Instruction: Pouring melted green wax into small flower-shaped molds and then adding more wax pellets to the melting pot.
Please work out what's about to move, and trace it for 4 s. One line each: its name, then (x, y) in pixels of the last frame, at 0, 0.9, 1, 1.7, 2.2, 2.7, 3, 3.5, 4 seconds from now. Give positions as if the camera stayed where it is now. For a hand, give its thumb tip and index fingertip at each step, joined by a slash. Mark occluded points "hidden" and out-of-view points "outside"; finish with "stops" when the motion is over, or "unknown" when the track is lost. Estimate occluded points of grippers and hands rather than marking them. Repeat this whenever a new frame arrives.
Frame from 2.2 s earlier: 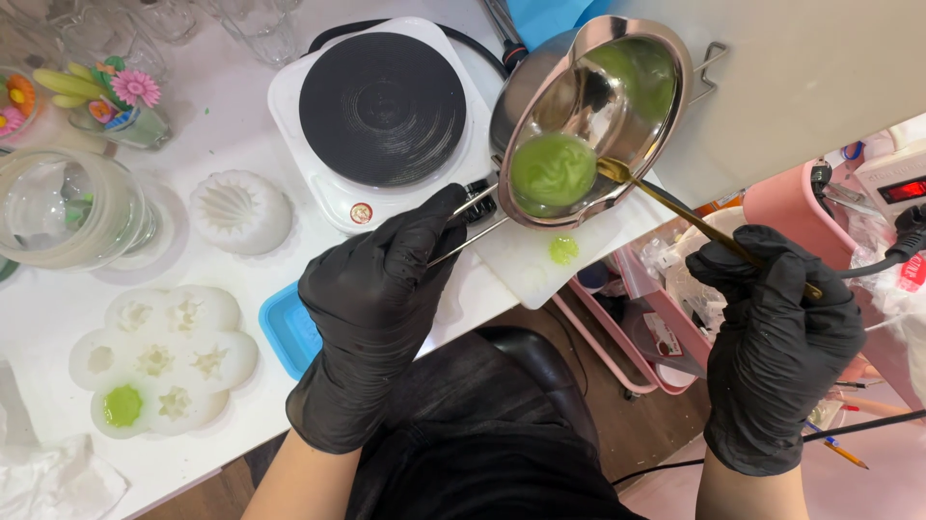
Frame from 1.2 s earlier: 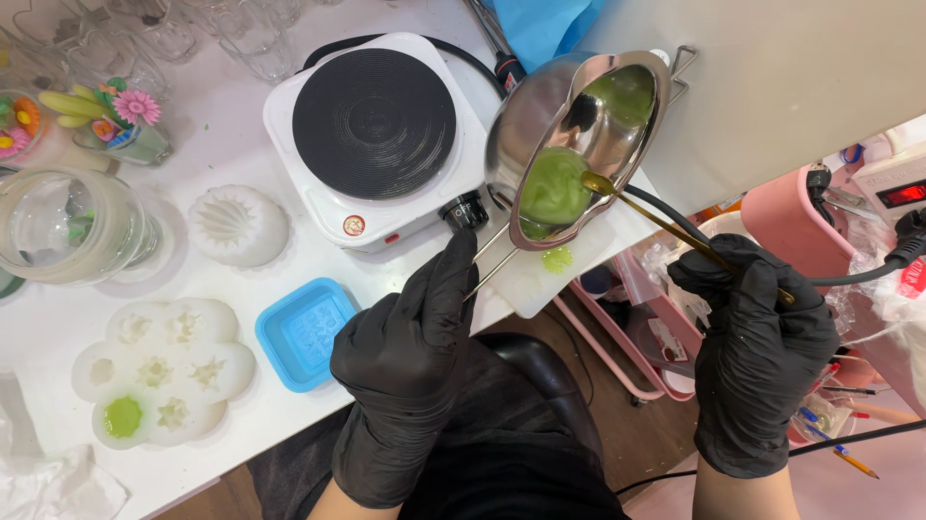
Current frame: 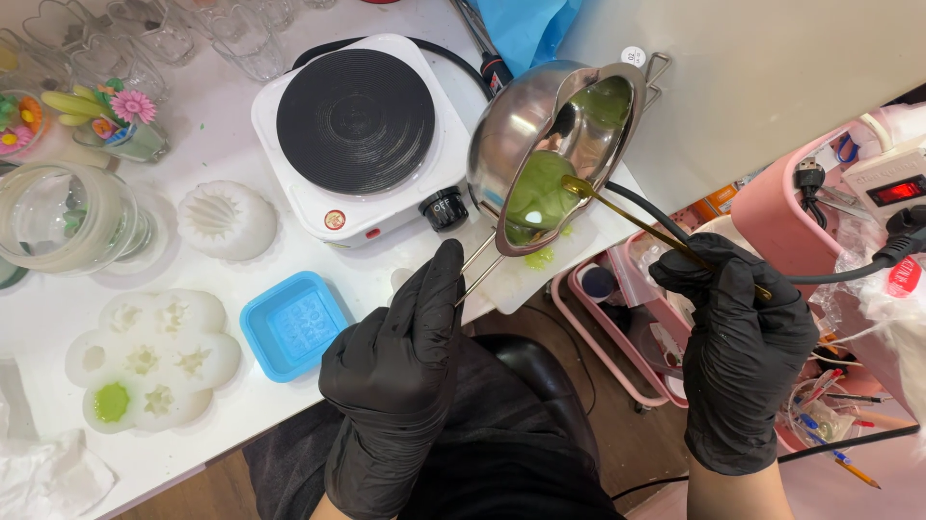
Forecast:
stainless steel melting pot: (557, 156) (555, 157) (556, 156) (553, 152) (552, 140) (545, 130) (547, 133) (535, 141) (498, 185)
long gold spoon: (660, 235) (660, 235) (659, 236) (635, 232) (650, 237) (681, 271) (673, 269) (678, 267) (656, 257)
left hand: (440, 280)/(444, 241) (441, 288)/(439, 246) (441, 287)/(438, 246) (446, 278)/(438, 237) (436, 271)/(430, 231) (432, 261)/(423, 224) (430, 266)/(422, 230) (424, 275)/(405, 240) (388, 317)/(366, 293)
right hand: (737, 264)/(704, 254) (739, 265)/(707, 252) (739, 264)/(708, 252) (703, 249)/(679, 243) (739, 254)/(704, 251) (776, 292)/(736, 286) (759, 291)/(721, 281) (755, 292)/(726, 284) (774, 287)/(734, 284)

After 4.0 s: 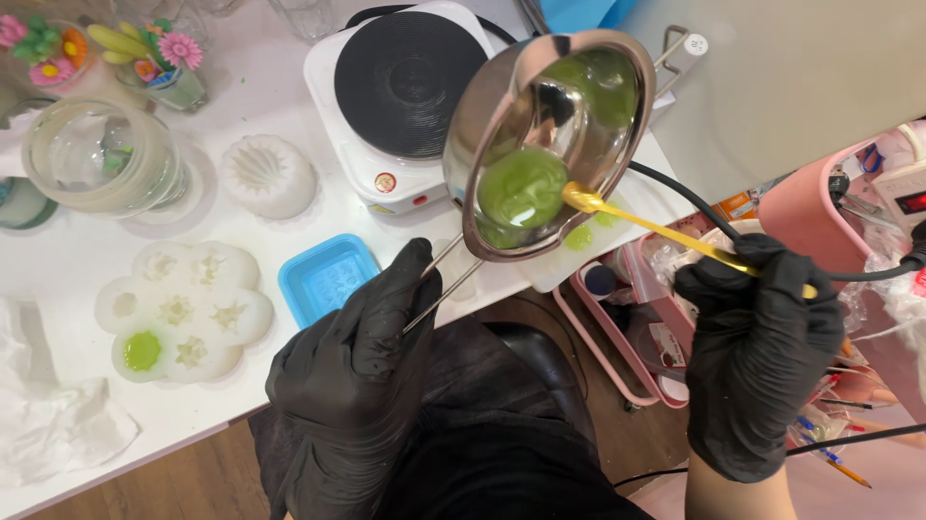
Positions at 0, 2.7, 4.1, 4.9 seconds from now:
stainless steel melting pot: (550, 144) hidden (534, 155) (421, 164)
long gold spoon: (683, 240) (648, 246) (659, 237) (662, 212)
right hand: (801, 272)/(761, 269) (738, 269)/(700, 265) (754, 269)/(724, 263) (798, 292)/(744, 281)

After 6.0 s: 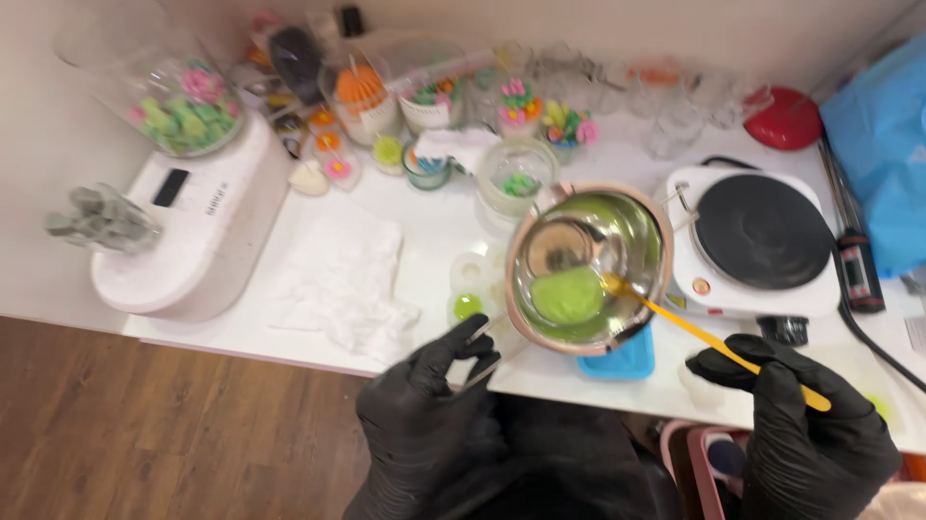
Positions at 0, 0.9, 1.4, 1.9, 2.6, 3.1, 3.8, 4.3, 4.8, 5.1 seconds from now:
stainless steel melting pot: (586, 269) (486, 290) (555, 297) (678, 296) (691, 269) (742, 275) (823, 286) outside (923, 273) (913, 277)
long gold spoon: (712, 341) (593, 339) hidden hidden (726, 350) (773, 359) (847, 372) outside outside outside
rectangular translucent silicone mold: (868, 397) (868, 397) (868, 397) (868, 397) (793, 369) (800, 370) (891, 364) stops
left hand: (485, 358)/(471, 311) (407, 411)/(380, 357) (459, 398)/(437, 348) (541, 374)/(537, 316) (534, 401)/(535, 334) unknown
right hand: (779, 364)/(769, 354) (645, 342)/(639, 323) unknown

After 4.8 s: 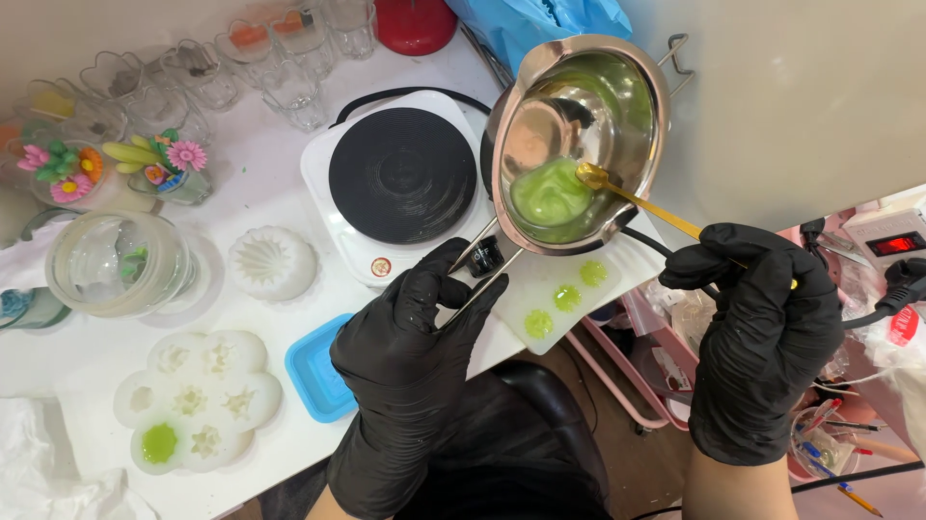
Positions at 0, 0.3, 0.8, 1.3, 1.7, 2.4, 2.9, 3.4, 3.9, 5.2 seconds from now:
long gold spoon: (683, 225) (679, 225) (682, 222) (680, 222) (678, 222) (676, 221) (677, 219) (679, 219) (680, 218) (643, 224)
left hand: (484, 282)/(452, 242) (478, 280)/(449, 238) (454, 268)/(445, 223) (453, 262)/(449, 220) (449, 263)/(450, 219) (452, 261)/(454, 219) (454, 257)/(454, 218) (453, 257)/(453, 218) (450, 255)/(453, 214) (462, 263)/(440, 217)
right hand: (774, 264)/(723, 255) (772, 263)/(725, 251) (776, 255)/(723, 247) (773, 251)/(720, 247) (766, 249)/(714, 246) (761, 253)/(715, 244) (765, 249)/(714, 244) (765, 254)/(718, 245) (771, 251)/(722, 244) (739, 249)/(693, 246)

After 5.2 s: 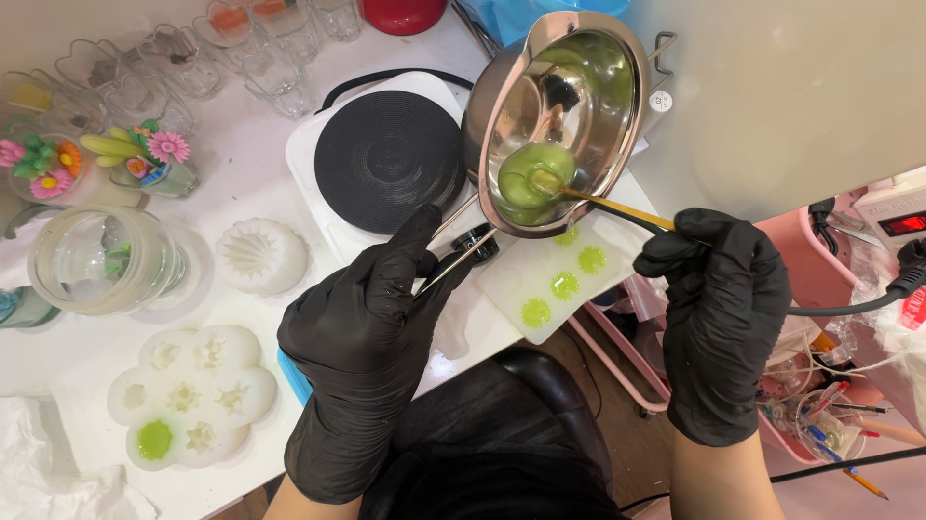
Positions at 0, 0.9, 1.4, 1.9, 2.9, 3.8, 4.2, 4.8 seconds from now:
stainless steel melting pot: (558, 124) (539, 118) (531, 122) (540, 147) (555, 168) (555, 162) (555, 161) (546, 154)
long gold spoon: (637, 215) (664, 266) (693, 256) (663, 231) stops
left hand: (451, 259)/(427, 211) (434, 257)/(405, 204) (429, 258)/(399, 208) (423, 270)/(397, 231) (411, 276)/(411, 239) (407, 272)/(414, 232) (408, 272)/(414, 231) (415, 263)/(405, 222)
right hand: (734, 239)/(688, 237) (750, 296)/(706, 289) (785, 305)/(737, 300) (791, 290)/(735, 280) (767, 281)/(711, 274) (773, 281)/(714, 273) stops

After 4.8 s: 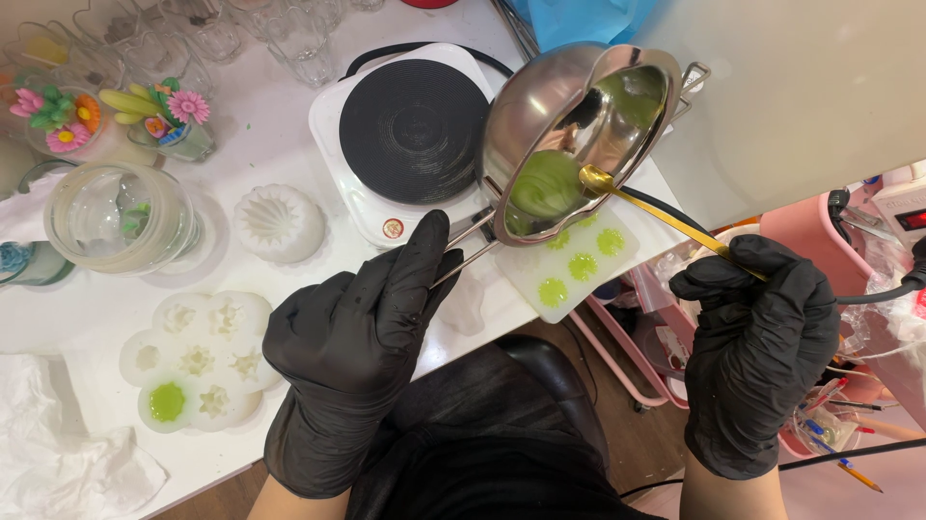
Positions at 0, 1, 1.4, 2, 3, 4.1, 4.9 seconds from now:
stainless steel melting pot: (579, 143) (570, 127) (564, 122) (558, 125) (560, 123) (549, 120) (545, 123)
long gold spoon: (683, 228) (652, 238) (666, 276) (653, 281) (641, 207) (664, 273) (650, 271)
left hand: (433, 250)/(428, 207) (433, 252)/(413, 206) (433, 248)/(412, 202) (428, 243)/(403, 201) (428, 251)/(405, 209) (420, 253)/(391, 207) (417, 256)/(386, 213)
right hand: (800, 284)/(737, 275) (760, 272)/(711, 266) (777, 316)/(730, 313) (736, 313)/(689, 304) (752, 244)/(698, 245) (772, 306)/(726, 303) (741, 307)/(698, 297)

